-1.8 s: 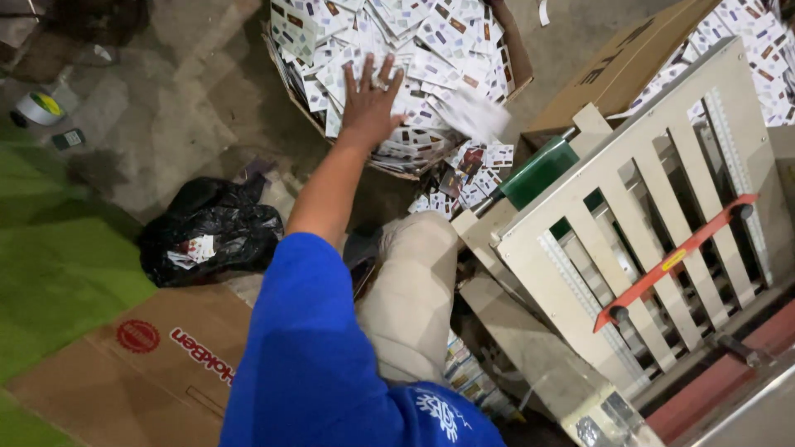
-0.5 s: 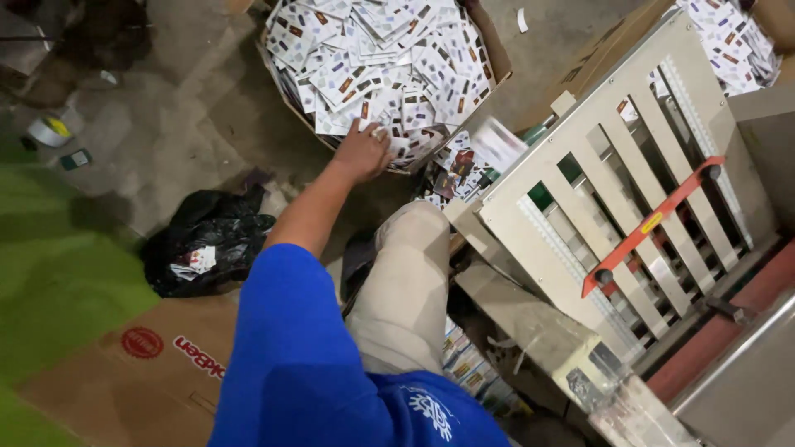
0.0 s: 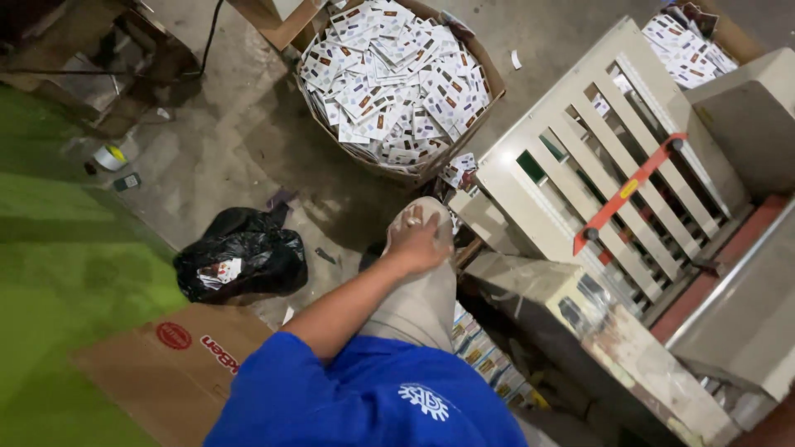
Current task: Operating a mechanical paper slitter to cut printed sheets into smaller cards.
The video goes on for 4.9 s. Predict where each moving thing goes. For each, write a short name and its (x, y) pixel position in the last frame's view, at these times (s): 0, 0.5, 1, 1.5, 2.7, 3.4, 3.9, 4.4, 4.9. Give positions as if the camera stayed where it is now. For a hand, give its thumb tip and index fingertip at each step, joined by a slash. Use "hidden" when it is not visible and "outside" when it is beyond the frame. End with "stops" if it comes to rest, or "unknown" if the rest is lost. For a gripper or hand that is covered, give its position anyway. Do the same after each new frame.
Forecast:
left hand: (451, 249)/(436, 216) (447, 266)/(440, 227) (447, 244)/(442, 203) (434, 228)/(430, 187) (588, 325)/(612, 309) (597, 339)/(607, 310) (597, 338)/(606, 308) (596, 335)/(603, 303) (586, 323)/(598, 293)

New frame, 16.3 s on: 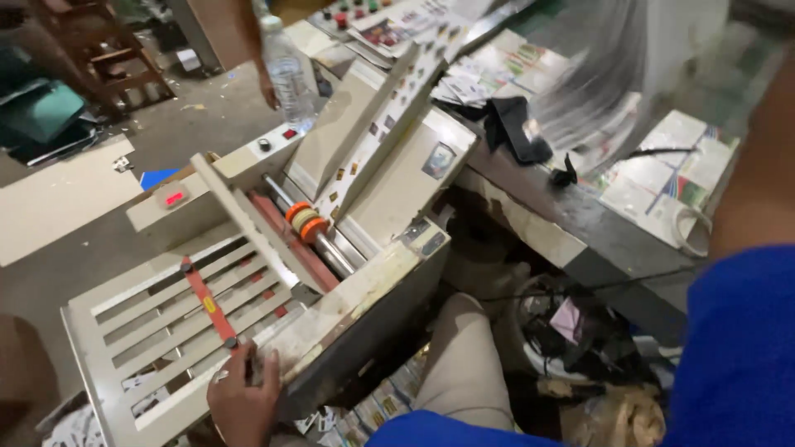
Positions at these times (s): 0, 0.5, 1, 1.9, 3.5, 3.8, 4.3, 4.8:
stack of long printed paper strips: hidden hidden (337, 248) (346, 292) (314, 285) (342, 315) (350, 295) (348, 296)
left hand: (266, 358)/(245, 345) (439, 446)/(436, 341) (177, 399)/(185, 364) outside/(171, 438) unknown

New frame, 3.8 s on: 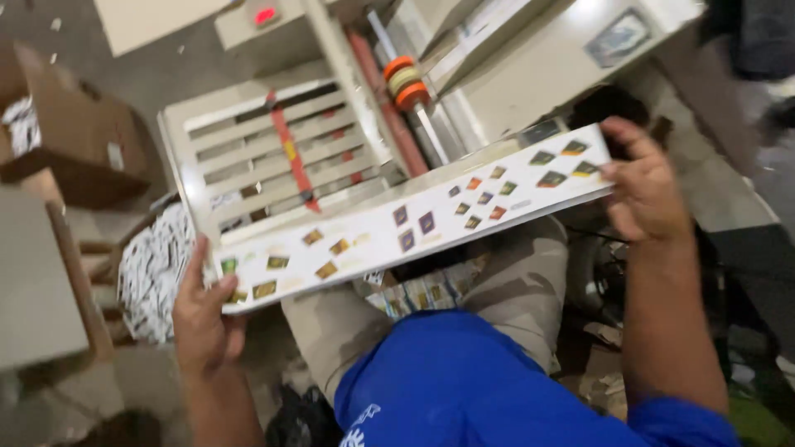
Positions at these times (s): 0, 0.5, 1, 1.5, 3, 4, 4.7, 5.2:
stack of long printed paper strips: (416, 223) (434, 207) (438, 211) (429, 193) (432, 215) (427, 220) stops
left hand: (231, 281)/(217, 249) (280, 252)/(274, 241) (235, 303)/(241, 306) (280, 254)/(263, 232) (290, 270)/(288, 271) (253, 279)/(275, 286) (251, 274)/(280, 278) (255, 272)/(280, 274)
right hand: (608, 173)/(603, 131) (579, 145)/(578, 145) (661, 173)/(659, 156) (577, 157)/(585, 129) (608, 177)/(566, 198) (567, 182)/(556, 197) (547, 194)/(544, 219) (536, 195)/(526, 222)

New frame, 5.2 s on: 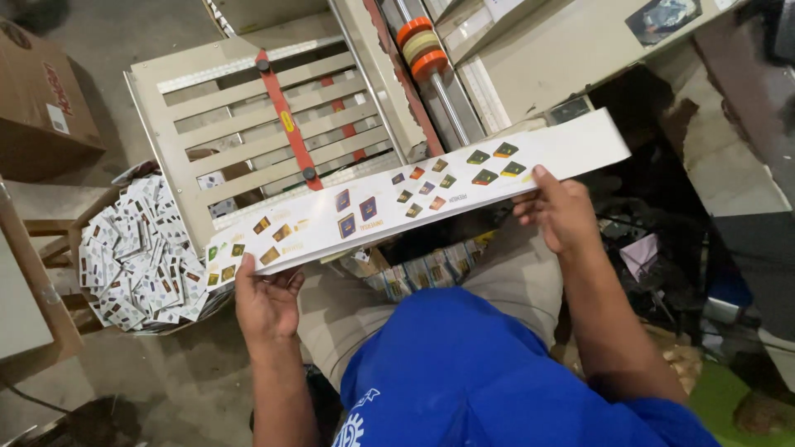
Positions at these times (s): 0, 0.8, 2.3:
stack of long printed paper strips: (420, 196) (415, 201) (419, 177)
left hand: (238, 256)/(266, 257) (235, 249)/(258, 261) (347, 203)/(326, 194)
right hand: (540, 168)/(528, 196) (523, 172)/(512, 201) (522, 186)/(556, 119)

